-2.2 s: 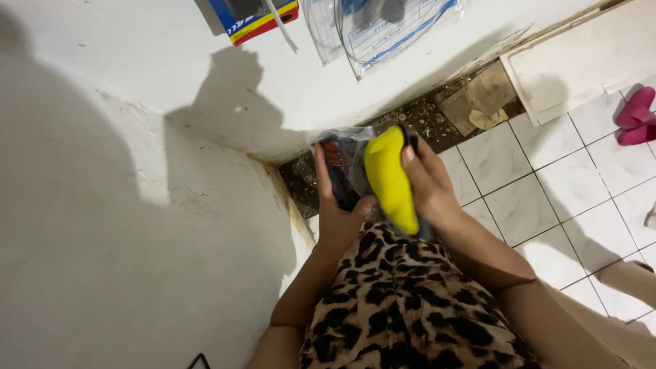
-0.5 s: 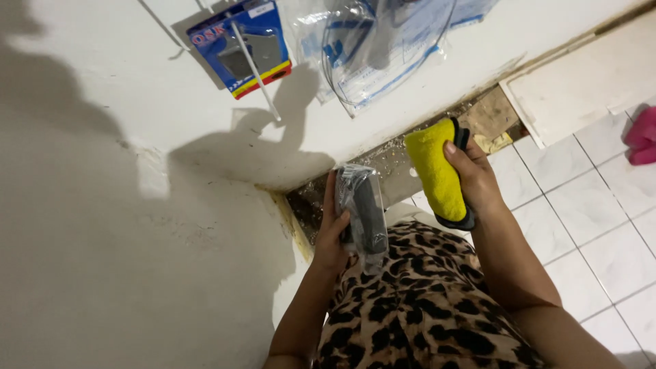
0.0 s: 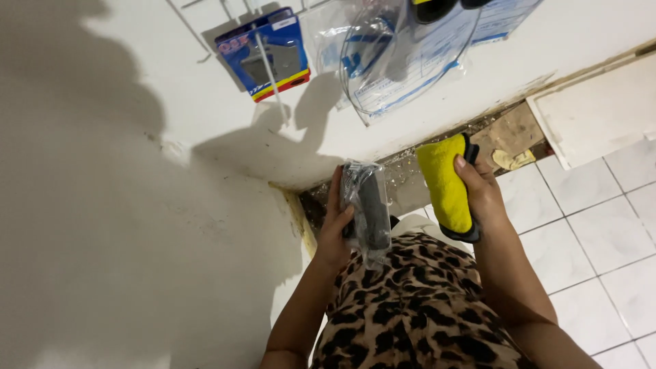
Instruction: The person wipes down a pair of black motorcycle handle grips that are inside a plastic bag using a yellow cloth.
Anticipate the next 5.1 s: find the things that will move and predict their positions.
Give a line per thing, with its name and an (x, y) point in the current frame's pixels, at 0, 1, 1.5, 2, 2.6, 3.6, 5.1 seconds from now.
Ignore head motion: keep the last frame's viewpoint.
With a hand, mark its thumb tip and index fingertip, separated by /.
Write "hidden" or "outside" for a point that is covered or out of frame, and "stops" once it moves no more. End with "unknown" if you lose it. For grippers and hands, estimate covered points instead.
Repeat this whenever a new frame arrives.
plastic bag of black handle grips: (367, 210) (370, 210) (364, 218) (366, 222) (354, 208) (361, 198) (361, 200)
yellow cloth with black trim: (447, 186) (384, 218) (382, 204) (384, 197) (372, 237) (420, 191) (364, 245)
left hand: (358, 201)/(340, 163) (369, 210)/(357, 164) (363, 210)/(351, 162) (365, 206)/(357, 166) (351, 209)/(356, 179) (341, 234)/(385, 174) (315, 232)/(347, 201)
right hand: (458, 160)/(455, 158) (407, 245)/(394, 220) (402, 232)/(393, 209) (398, 220)/(392, 200) (389, 244)/(385, 238) (414, 175)/(426, 172) (394, 262)/(376, 244)

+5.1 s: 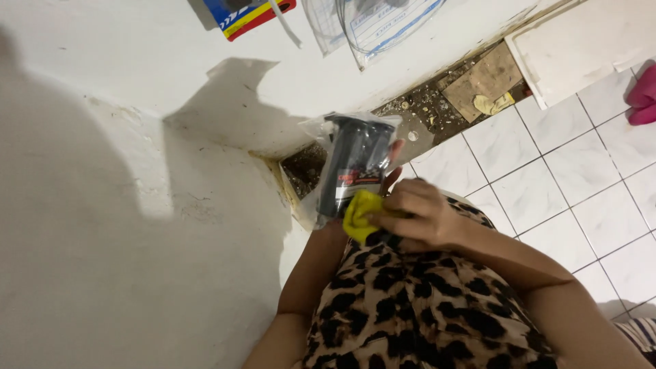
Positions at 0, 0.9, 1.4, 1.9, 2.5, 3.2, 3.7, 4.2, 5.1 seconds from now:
plastic bag of black handle grips: (356, 166) (361, 175) (369, 161) (367, 167) (360, 167) (368, 168) (363, 164) (367, 161) (352, 165)
yellow cloth with black trim: (363, 215) (470, 148) (482, 162) (435, 142) (380, 167) (356, 213) (355, 217) (357, 208) (419, 161)
left hand: (309, 205)/(341, 168) (332, 174)/(315, 124) (352, 173)/(349, 140) (365, 171)/(338, 139) (321, 160)/(362, 134) (300, 161)/(355, 146) (337, 149)/(348, 138) (336, 162)/(362, 148) (320, 163)/(345, 158)
right hand: (396, 232)/(376, 212) (475, 128)/(476, 121) (494, 138)/(487, 121) (446, 110)/(432, 102) (406, 198)/(385, 171) (389, 225)/(367, 208) (378, 231)/(367, 216) (386, 229)/(369, 205) (429, 167)/(429, 148)

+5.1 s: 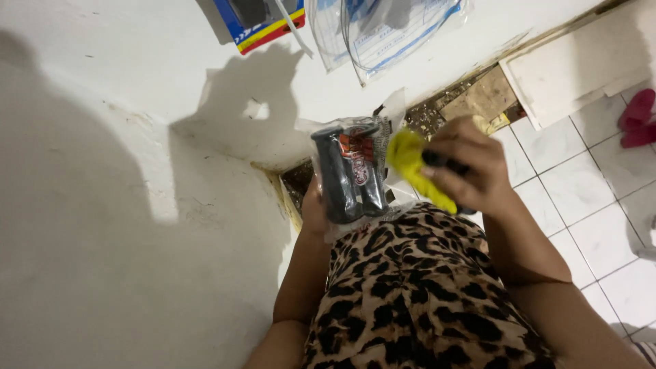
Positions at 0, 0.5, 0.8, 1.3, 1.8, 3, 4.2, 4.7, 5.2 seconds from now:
plastic bag of black handle grips: (352, 172) (358, 188) (349, 183) (346, 175) (354, 174) (351, 172) (366, 181) (365, 173) (364, 172)
yellow cloth with black trim: (416, 168) (385, 169) (393, 172) (454, 162) (398, 178) (373, 213) (445, 179) (391, 211) (388, 203)
left hand: (321, 170)/(345, 165) (326, 190)/(361, 173) (361, 134)/(392, 132) (320, 162)/(350, 162) (328, 168)/(357, 159) (336, 175)/(339, 147) (336, 181)/(354, 172) (339, 178)/(357, 171) (334, 176)/(346, 166)
right hand: (425, 174)/(426, 156) (405, 197)/(391, 169) (409, 178)/(404, 153) (452, 164)/(458, 134) (420, 211)/(400, 177) (387, 225)/(378, 208) (446, 180)/(442, 152) (409, 225)/(391, 207) (407, 215)/(390, 201)

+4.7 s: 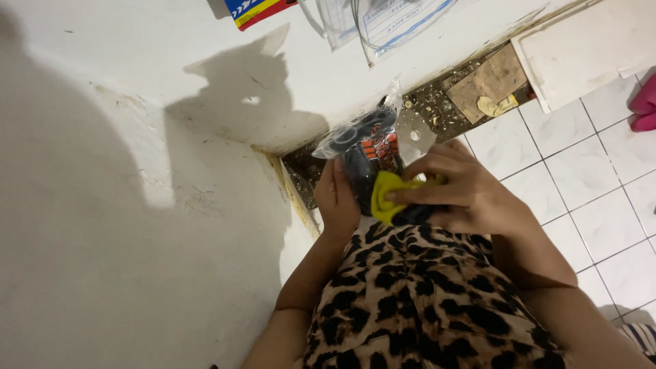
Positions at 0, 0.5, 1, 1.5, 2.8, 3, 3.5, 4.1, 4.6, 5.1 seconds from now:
plastic bag of black handle grips: (367, 157) (366, 156) (358, 159) (361, 161) (375, 173) (360, 169) (381, 178) (369, 170) stops
yellow cloth with black trim: (394, 198) (390, 189) (391, 195) (388, 195) (429, 169) (413, 191) (441, 163) (422, 181) (420, 179) (420, 175)
left hand: (339, 161)/(358, 154) (334, 160)/(347, 150) (328, 161)/(342, 148) (330, 161)/(347, 153) (340, 168)/(359, 168) (322, 165)/(343, 159) (350, 164)/(370, 166) (334, 164)/(354, 163) (329, 165)/(348, 162) (333, 164)/(350, 155)
right hand: (412, 213)/(393, 194) (409, 202)/(392, 187) (415, 209)/(392, 192) (414, 210)/(392, 195) (423, 175)/(423, 150) (422, 202)/(410, 182) (436, 173)/(440, 147) (422, 188)/(417, 169) (416, 182)/(416, 161) (418, 179)/(420, 159)

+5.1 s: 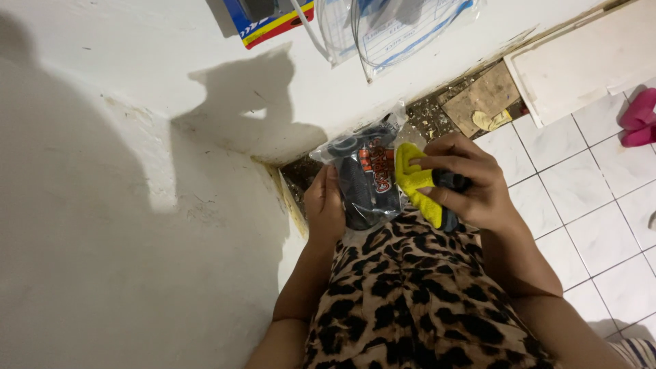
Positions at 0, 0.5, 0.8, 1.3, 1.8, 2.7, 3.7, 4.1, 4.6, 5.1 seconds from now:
plastic bag of black handle grips: (367, 174) (364, 167) (362, 170) (362, 170) (355, 152) (373, 168) (379, 148) (386, 139) (363, 148) (365, 164)
yellow cloth with black trim: (418, 183) (398, 171) (391, 172) (391, 174) (368, 194) (457, 126) (366, 200) (396, 194) (448, 139) (411, 120)
left hand: (333, 172)/(350, 164) (334, 167)/(354, 165) (336, 165)/(353, 158) (337, 166)/(345, 151) (331, 166)/(344, 162) (344, 170)/(351, 156) (307, 175)/(355, 141) (377, 241)/(347, 131) (345, 181)/(325, 166) (311, 197)/(347, 161)
right hand: (415, 188)/(418, 169) (406, 195)/(401, 167) (398, 189)/(392, 166) (396, 188)/(389, 166) (390, 212)/(371, 187) (450, 113)/(458, 104) (375, 210)/(369, 189) (399, 191)/(394, 175) (443, 137)/(453, 118) (408, 133)/(407, 103)

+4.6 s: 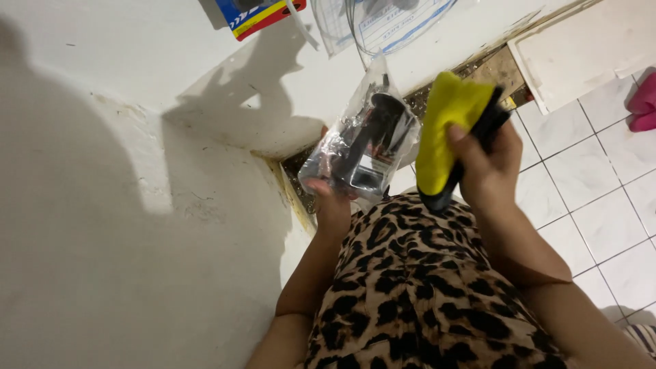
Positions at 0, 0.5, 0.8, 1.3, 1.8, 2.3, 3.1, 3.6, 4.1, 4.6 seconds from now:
plastic bag of black handle grips: (364, 144) (367, 160) (376, 152) (374, 133) (346, 176) (348, 168) (357, 165) (357, 164) (361, 156) (358, 154)
yellow cloth with black trim: (451, 133) (412, 114) (337, 214) (350, 160) (356, 151) (370, 141) (392, 125) (399, 122) (456, 111) (452, 117)
left hand: (347, 177)/(326, 163) (313, 195)/(348, 158) (329, 193)/(348, 169) (335, 209)/(337, 194) (332, 192)/(331, 143) (322, 151)/(337, 148) (318, 197)/(328, 154) (316, 200)/(331, 184) (292, 205)/(309, 146) (288, 196)/(302, 150)
right hand: (446, 132)/(456, 111) (410, 128)/(409, 97) (365, 222)/(337, 199) (363, 188)/(349, 155) (369, 165)/(359, 147) (378, 158)/(373, 136) (395, 145)/(388, 120) (411, 133)/(405, 106) (455, 97)/(459, 103) (451, 105)/(458, 111)

